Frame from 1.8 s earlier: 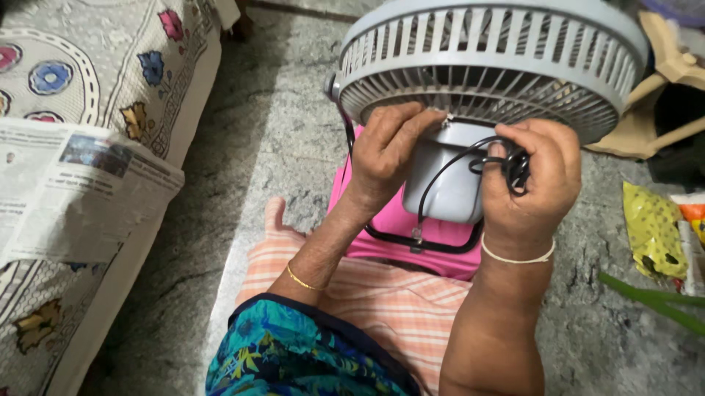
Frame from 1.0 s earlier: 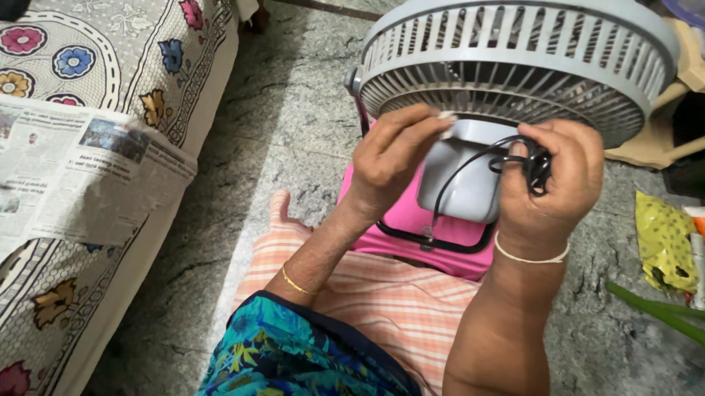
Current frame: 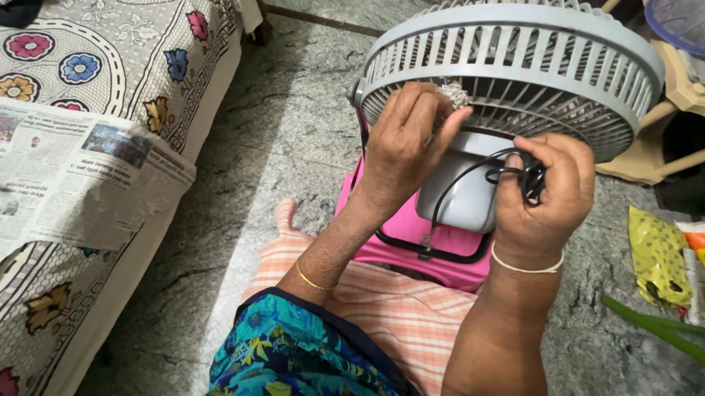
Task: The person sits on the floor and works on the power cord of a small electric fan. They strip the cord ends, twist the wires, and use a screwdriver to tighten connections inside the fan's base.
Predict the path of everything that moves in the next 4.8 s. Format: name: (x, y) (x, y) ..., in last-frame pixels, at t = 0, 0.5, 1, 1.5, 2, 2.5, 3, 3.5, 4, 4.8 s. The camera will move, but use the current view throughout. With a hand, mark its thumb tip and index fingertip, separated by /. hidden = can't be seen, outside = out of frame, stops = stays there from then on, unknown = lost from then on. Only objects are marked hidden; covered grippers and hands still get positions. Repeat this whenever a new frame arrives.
small crumpled paper wad: (453, 96) (457, 96) (459, 99) (418, 107) (376, 129) (465, 109) (406, 101) (364, 96) hidden hidden
left hand: (465, 114)/(448, 106) (449, 105)/(450, 79) (449, 113)/(453, 84) (409, 117)/(405, 103) (377, 130)/(374, 125) (454, 124)/(450, 107) (467, 81)/(490, 42) (361, 98)/(364, 86) (409, 62)/(413, 49) (595, 109)/(617, 90)
right hand: (508, 152)/(521, 148) (508, 152)/(521, 148) (508, 151)/(522, 150) (518, 157)/(529, 152) (515, 154)/(524, 150) (516, 156)/(527, 148) (518, 162)/(535, 148) (517, 162)/(538, 146) (518, 159)/(538, 145) (506, 159)/(531, 135)

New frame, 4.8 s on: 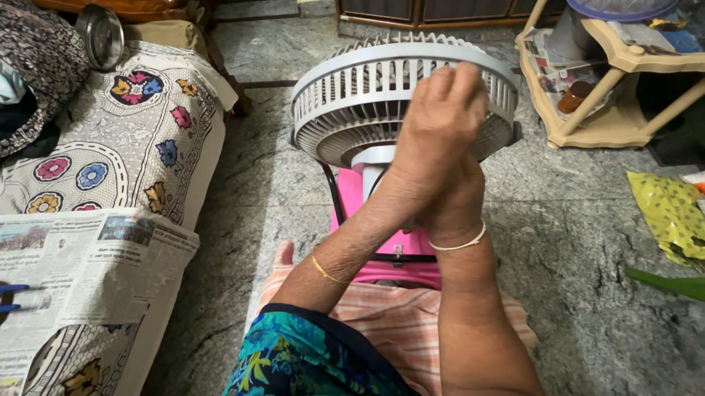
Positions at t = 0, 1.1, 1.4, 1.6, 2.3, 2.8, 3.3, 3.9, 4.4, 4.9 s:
black coiled power cord: hidden (425, 169) (424, 171) (425, 173) (403, 178) (426, 177) (453, 184) (444, 198) (417, 199) (365, 222)
small crumpled paper wad: hidden hidden hidden hidden hidden (440, 134) (402, 170) (401, 178) (407, 194) (413, 200)
left hand: (463, 104)/(469, 85) (299, 94)/(305, 86) (324, 96)/(325, 92) (350, 90)/(353, 84) (503, 122)/(503, 118) (417, 151)/(431, 133) (388, 176)/(392, 164) (387, 184)/(389, 168) (391, 197)/(391, 187) (400, 207)/(394, 204)
right hand: (410, 162)/(420, 138) (414, 159)/(420, 141) (413, 159)/(419, 142) (413, 160)/(418, 143) (416, 159)/(416, 142) (406, 164)/(418, 140) (432, 174)/(444, 159) (416, 191)/(442, 151) (403, 194)/(405, 160) (370, 203)/(393, 145)

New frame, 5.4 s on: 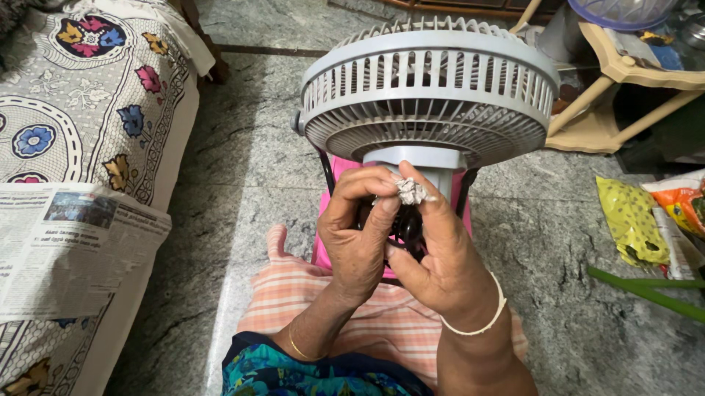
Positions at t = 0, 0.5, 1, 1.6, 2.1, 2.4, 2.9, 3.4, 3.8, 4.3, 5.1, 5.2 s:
black coiled power cord: (403, 227) (395, 233) (441, 239) (364, 155) (416, 160) (412, 151) (412, 157) (419, 158) stops
small crumpled paper wad: (411, 191) (424, 213) (485, 230) (595, 195) (492, 96) (517, 102) (532, 99) (520, 109) (506, 107) (549, 88) (558, 88) (562, 93)
left hand: (396, 198)/(390, 189) (419, 213)/(410, 202) (462, 306)/(439, 181) (388, 164)/(365, 137) (427, 172)/(426, 152) (411, 166)/(417, 147) (408, 178)/(412, 146) (413, 187)/(415, 146) (418, 182)/(414, 148) (422, 179)/(411, 150) (417, 176)/(410, 152) (421, 169)/(411, 150)
right hand: (392, 248)/(402, 169) (416, 224)/(416, 179) (480, 232)/(465, 211) (590, 189)/(580, 171) (497, 93)/(504, 86) (527, 91)/(519, 81) (544, 109)/(536, 84) (540, 112)/(528, 92) (496, 95)/(514, 87) (558, 102)/(564, 90) (575, 98)/(577, 83) (573, 97)/(576, 86)

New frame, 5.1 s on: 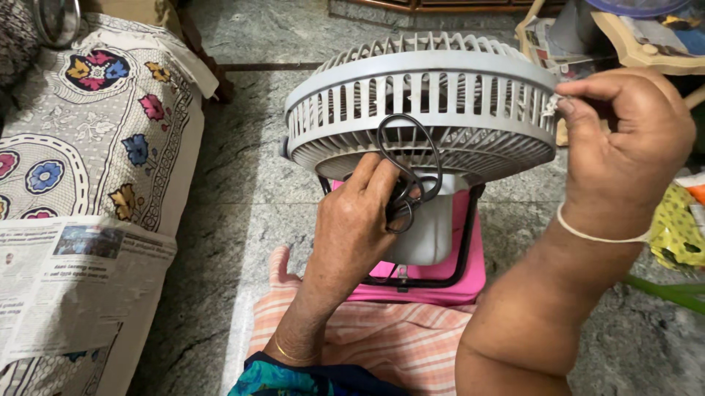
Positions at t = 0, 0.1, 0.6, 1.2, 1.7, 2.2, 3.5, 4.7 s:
small crumpled paper wad: (552, 106) (557, 110) (549, 109) (539, 117) (514, 114) (515, 108) (524, 117) (523, 117)
left hand: (408, 203)/(397, 181) (411, 197)/(399, 179) (411, 199)/(400, 180) (416, 193)/(400, 180) (418, 193)/(399, 183) (418, 197)/(405, 181) (416, 198)/(405, 180) (411, 200)/(401, 179)
right hand: (571, 115)/(571, 100) (570, 113)/(572, 103) (549, 121)/(566, 109) (548, 121)/(551, 111) (520, 102)/(524, 96) (526, 119)/(515, 95) (526, 132)/(529, 114) (532, 146)/(541, 126)

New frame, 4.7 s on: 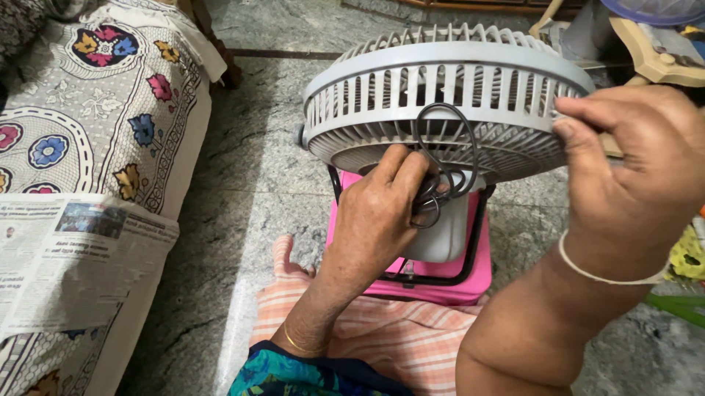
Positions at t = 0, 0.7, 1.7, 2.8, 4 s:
black coiled power cord: (436, 179) (436, 179) (437, 178) (430, 175) (428, 164)
left hand: (431, 194)/(424, 173) (435, 189)/(428, 173) (434, 188)/(426, 173) (425, 192)/(420, 166) (430, 177)/(421, 163)
right hand: (563, 145)/(576, 125) (558, 146)/(567, 133) (584, 150)/(590, 135) (453, 189)/(445, 169) (493, 182)/(501, 178)

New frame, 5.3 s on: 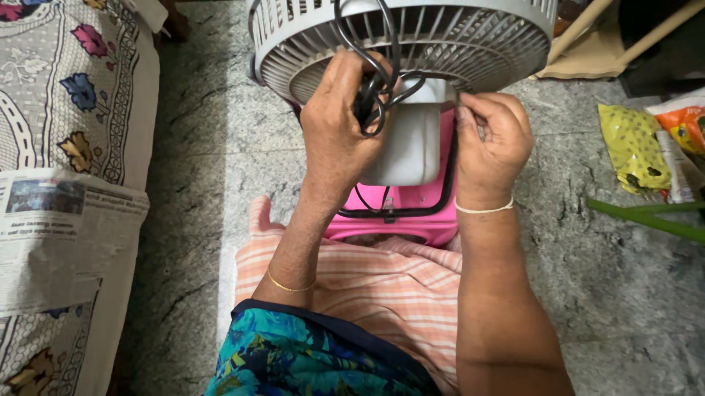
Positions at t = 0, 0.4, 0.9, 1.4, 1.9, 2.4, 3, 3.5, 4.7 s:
black coiled power cord: (377, 88) (382, 85) (383, 87) (379, 91) (374, 90) (379, 92) (372, 97) (369, 99) (375, 113)
small crumpled paper wad: (456, 101) (430, 93) (441, 89) (412, 160) (418, 144) (424, 129) (429, 131) (432, 133) hidden
left hand: (395, 86)/(379, 73) (387, 94)/(382, 70) (384, 95)/(383, 73) (385, 84)/(378, 75) (383, 87)/(374, 71) (384, 85)/(377, 74) (385, 90)/(371, 81) (390, 89)/(370, 80) (396, 103)/(371, 101)
right hand: (459, 105)/(466, 97) (431, 102)/(434, 98) (444, 101)/(450, 101) (425, 170)/(415, 167) (427, 126)/(421, 119) (433, 143)/(432, 139) (414, 174)/(409, 154) (435, 140)/(440, 134) (428, 162)/(433, 154)

